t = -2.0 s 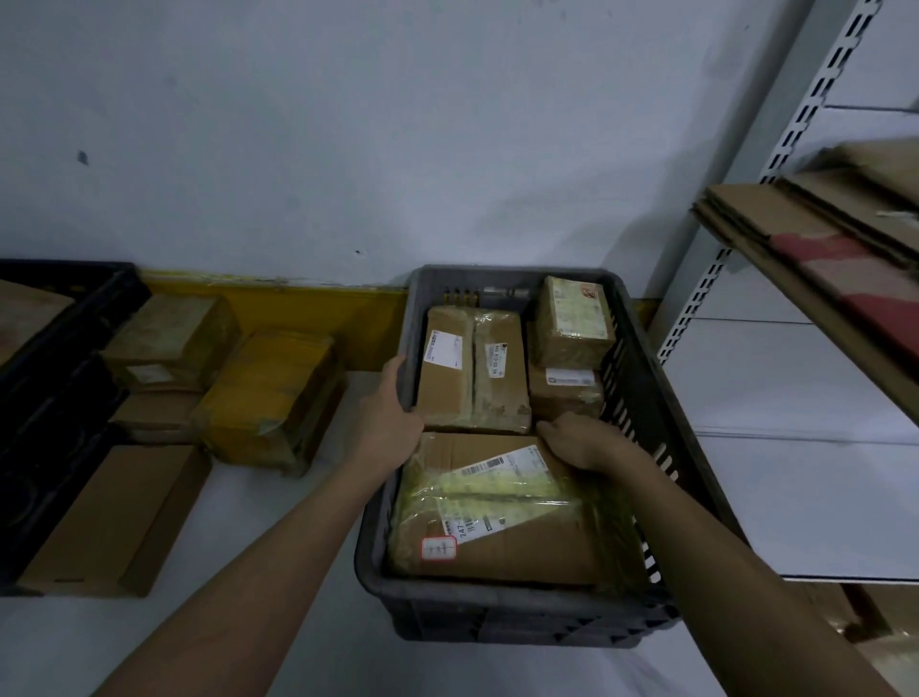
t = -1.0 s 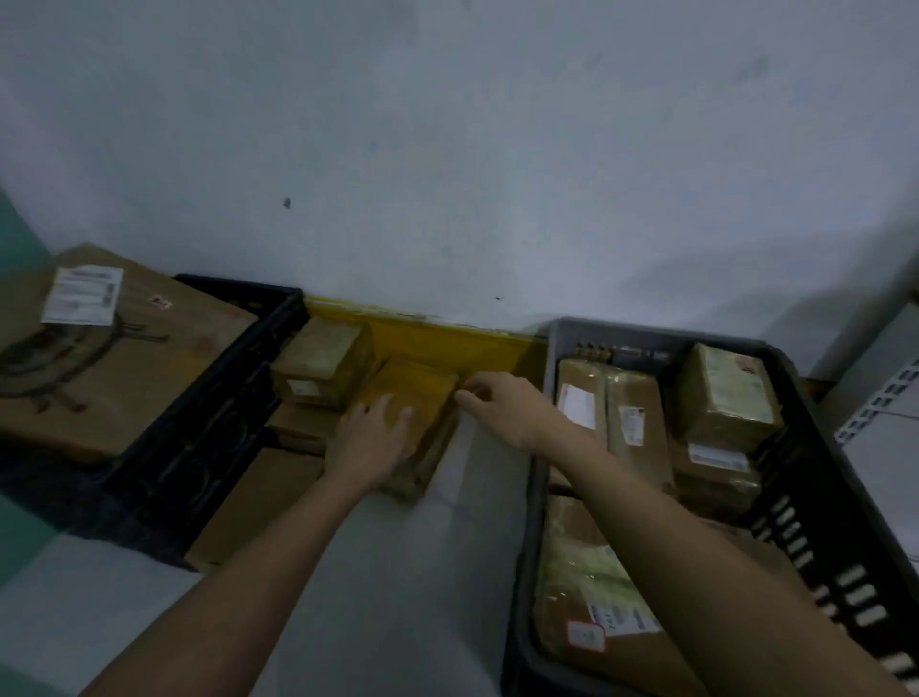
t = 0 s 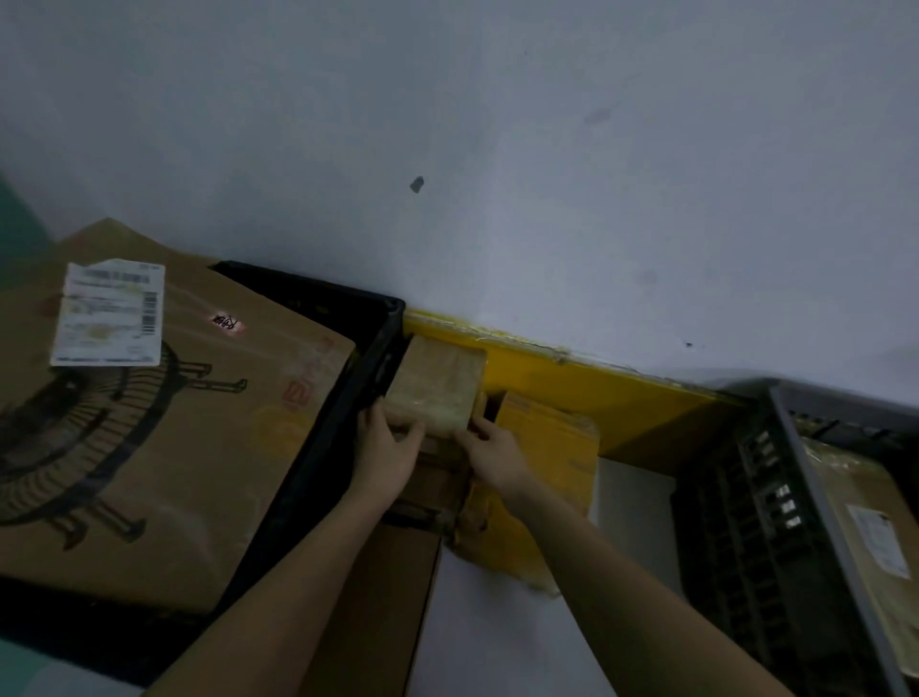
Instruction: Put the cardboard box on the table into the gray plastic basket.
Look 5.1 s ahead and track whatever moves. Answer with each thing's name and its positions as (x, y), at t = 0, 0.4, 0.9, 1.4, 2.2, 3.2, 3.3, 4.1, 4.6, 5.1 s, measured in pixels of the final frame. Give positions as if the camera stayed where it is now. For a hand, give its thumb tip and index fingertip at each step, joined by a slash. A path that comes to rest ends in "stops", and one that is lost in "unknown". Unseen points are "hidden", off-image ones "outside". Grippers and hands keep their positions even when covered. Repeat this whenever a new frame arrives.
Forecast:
small tape-wrapped cardboard box: (434, 389) (471, 379) (750, 407) outside outside (895, 491) (896, 494) (906, 501) stops
flat brown mailer box: (381, 611) (381, 611) (381, 611) (381, 611) (381, 611) (381, 611) (381, 611) (381, 611) (371, 629) (417, 673)
left hand: (421, 415)/(379, 392) (431, 401)/(419, 394) (702, 475)/(672, 442) outside outside (832, 608)/(788, 513) (839, 608)/(792, 512) outside outside/(312, 652) outside
right hand: (457, 423)/(461, 412) (516, 420)/(519, 396) (865, 491)/(860, 425) outside outside (906, 541)/outside (904, 544)/outside outside/(607, 686) outside/(412, 682) outside

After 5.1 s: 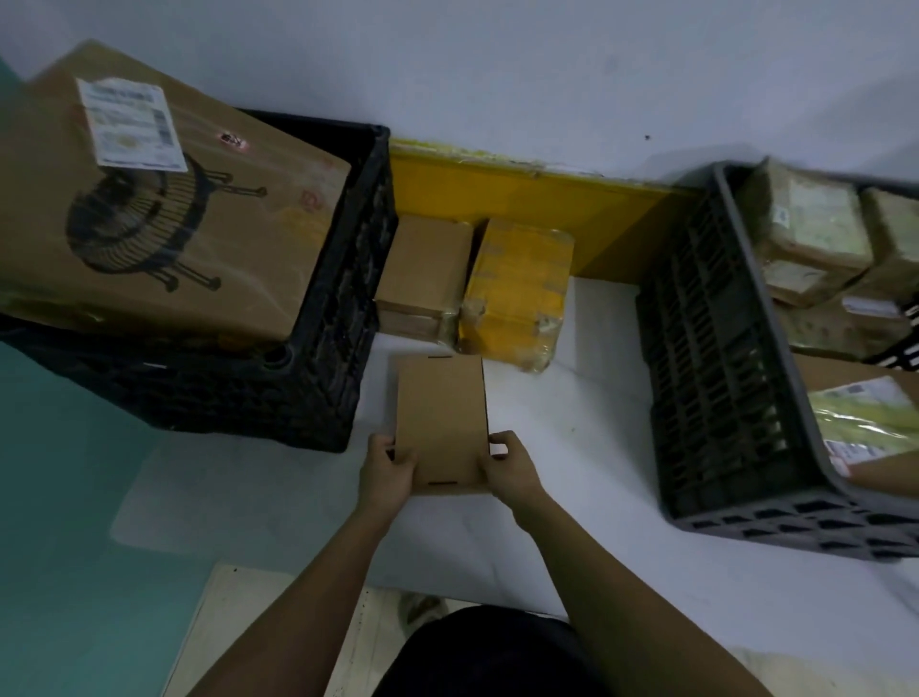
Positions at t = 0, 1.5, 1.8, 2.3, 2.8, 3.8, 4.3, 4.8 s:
flat brown mailer box: (442, 421) (507, 261) (529, 268) (674, 229) outside (856, 426) (853, 434) (853, 434)
left hand: (409, 451)/(400, 443) (472, 267)/(482, 244) (448, 215)/(431, 199) (581, 218)/(566, 189) (831, 301)/(795, 262) (793, 328)/(747, 301) (495, 374)/(505, 382) (424, 414)/(399, 411)
right hand: (485, 451)/(486, 441) (579, 295)/(596, 259) (609, 284)/(621, 251) (770, 280)/(809, 253) outside (901, 401)/(891, 352) (686, 313)/(667, 304) (506, 432)/(511, 427)

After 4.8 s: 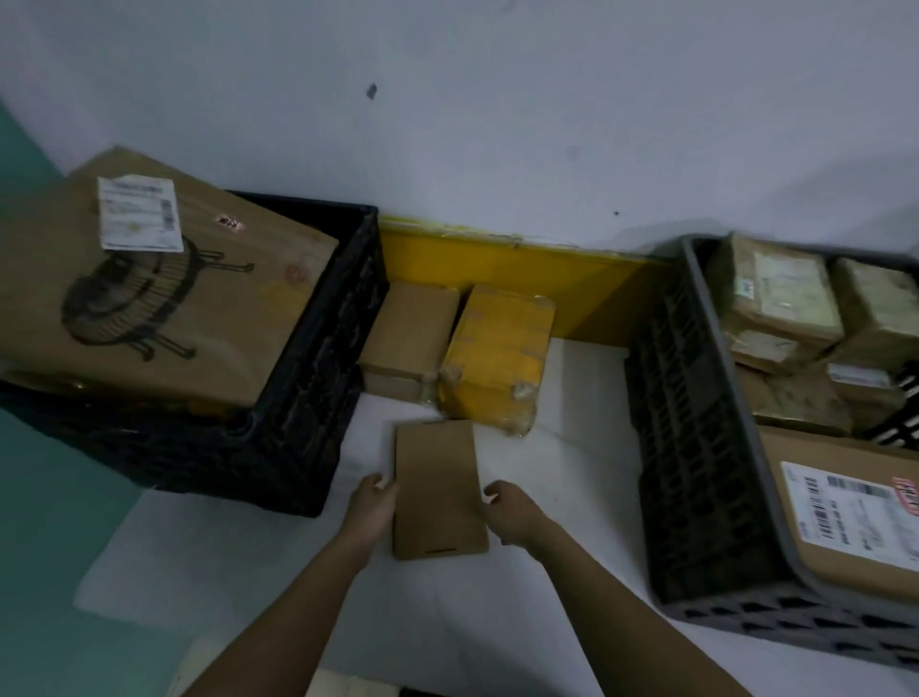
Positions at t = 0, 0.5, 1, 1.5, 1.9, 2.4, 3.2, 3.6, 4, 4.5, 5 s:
flat brown mailer box: (438, 487) (429, 483) (403, 437) (374, 334) (381, 326) (407, 341) (722, 347) (883, 478) (844, 505) (831, 507) (863, 508)
left hand: (397, 478)/(375, 473) (396, 490)/(405, 487) (365, 459)/(353, 443) (378, 359)/(381, 335) (357, 340)/(361, 324) (312, 293)/(320, 288) (583, 325)/(600, 332) (766, 365)/(725, 348) (744, 386)/(711, 353) (760, 395)/(713, 351) (668, 370)/(633, 347)
right hand: (477, 499)/(486, 493) (469, 500)/(467, 488) (440, 456)/(447, 439) (400, 395)/(406, 345) (436, 354)/(457, 319) (489, 334)/(480, 312) (851, 355)/(876, 320) outside outside outside (808, 352)/(794, 343)

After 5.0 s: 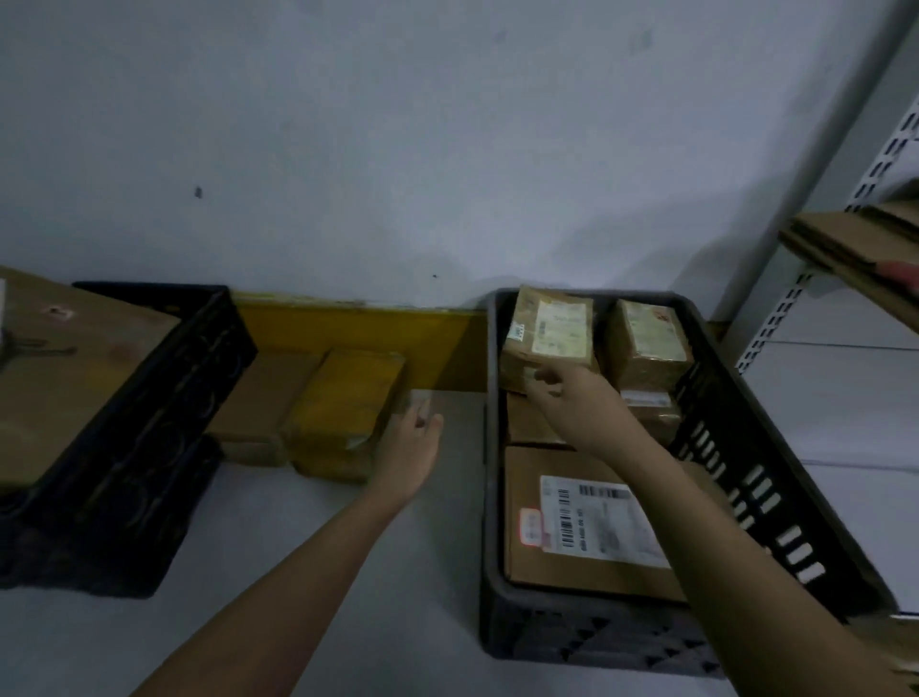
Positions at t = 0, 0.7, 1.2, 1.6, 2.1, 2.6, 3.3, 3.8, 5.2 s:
yellow taped box: (346, 412) (338, 405) (350, 415) (342, 386) (335, 336) (408, 302) (325, 256) (426, 278) (726, 383)
left hand: (437, 410)/(421, 392) (307, 411)/(304, 402) (332, 419)/(315, 419) (319, 407)/(307, 394) (269, 427)/(286, 400) (281, 350)/(285, 317) (336, 355)/(272, 313) (348, 345)/(338, 289) (633, 324)/(604, 306)
right hand: (526, 383)/(528, 375) (353, 394)/(384, 398) (381, 413)/(386, 420) (384, 381)/(396, 381) (445, 362)/(429, 356) (493, 369)/(470, 342) (363, 418)/(368, 353) (526, 240)/(596, 157) (821, 333)/(847, 329)

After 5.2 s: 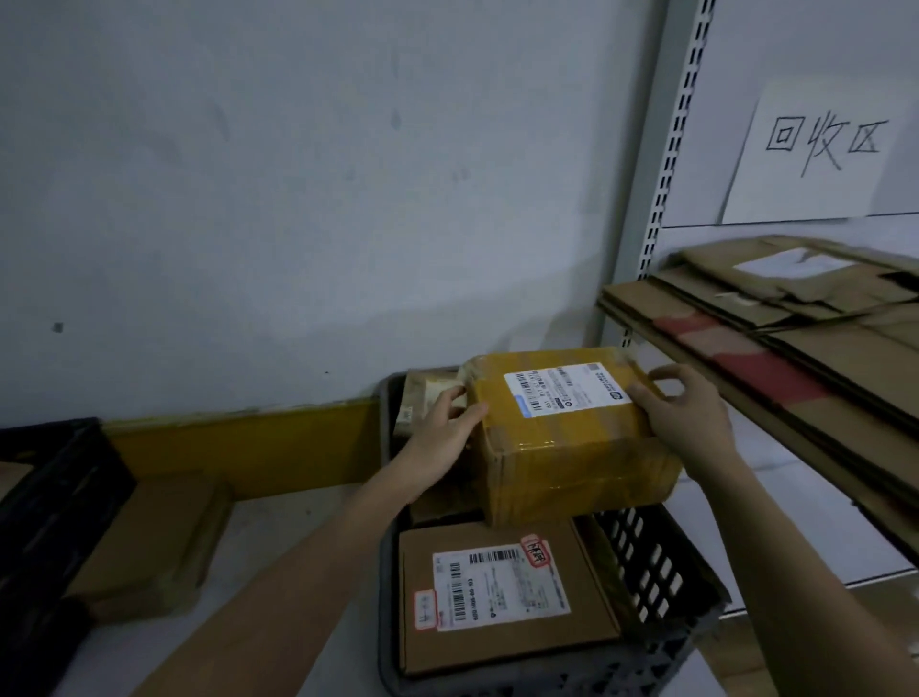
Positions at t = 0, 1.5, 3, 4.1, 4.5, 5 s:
small tape-wrapped cardboard box: (427, 398) (427, 398) (383, 291) (531, 378) (552, 366) (552, 366)
yellow taped box: (572, 433) (554, 367) (446, 419) (445, 423) (452, 418) (452, 418)
left hand: (487, 397)/(469, 383) (473, 292)/(494, 277) (322, 293)/(325, 275) (480, 467)/(475, 394) (391, 363)/(378, 343) (119, 511)/(102, 508)
right hand: (626, 380)/(645, 373) (610, 346)/(648, 339) (485, 404)/(510, 407) (566, 375)/(583, 361) (451, 325)/(447, 316) (199, 476)/(199, 487)

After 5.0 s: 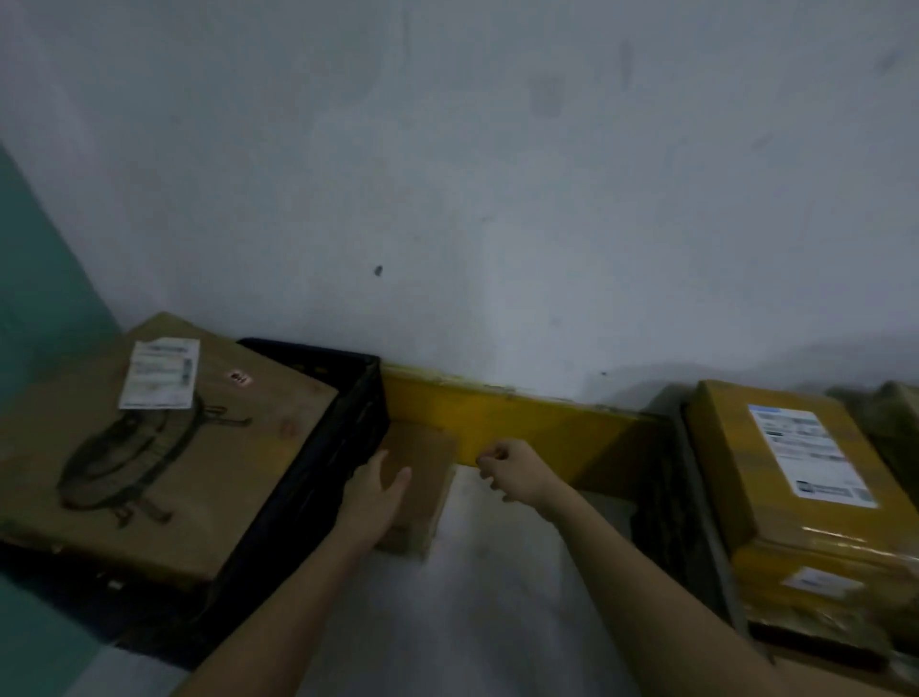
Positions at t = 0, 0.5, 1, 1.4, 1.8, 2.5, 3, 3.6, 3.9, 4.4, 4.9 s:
brown box with blue-and-white label: (416, 486) (402, 487) (425, 519) (500, 493) (615, 469) (602, 377) (510, 451) (549, 570) (553, 590) outside outside
left hand: (407, 466)/(385, 451) (383, 515)/(358, 498) (389, 560)/(386, 542) (440, 579)/(447, 547) (559, 511)/(527, 453) (645, 463)/(512, 398) (464, 510)/(453, 442) (402, 479)/(421, 453) (421, 491)/(444, 479) (717, 526)/(699, 492) outside
right hand: (478, 456)/(477, 468) (418, 515)/(428, 518) (483, 543)/(478, 542) (585, 554)/(560, 539) (714, 533)/(684, 510) (614, 539)/(635, 469) (611, 512)/(591, 445) (697, 568)/(654, 494) (721, 600)/(686, 562) outside outside

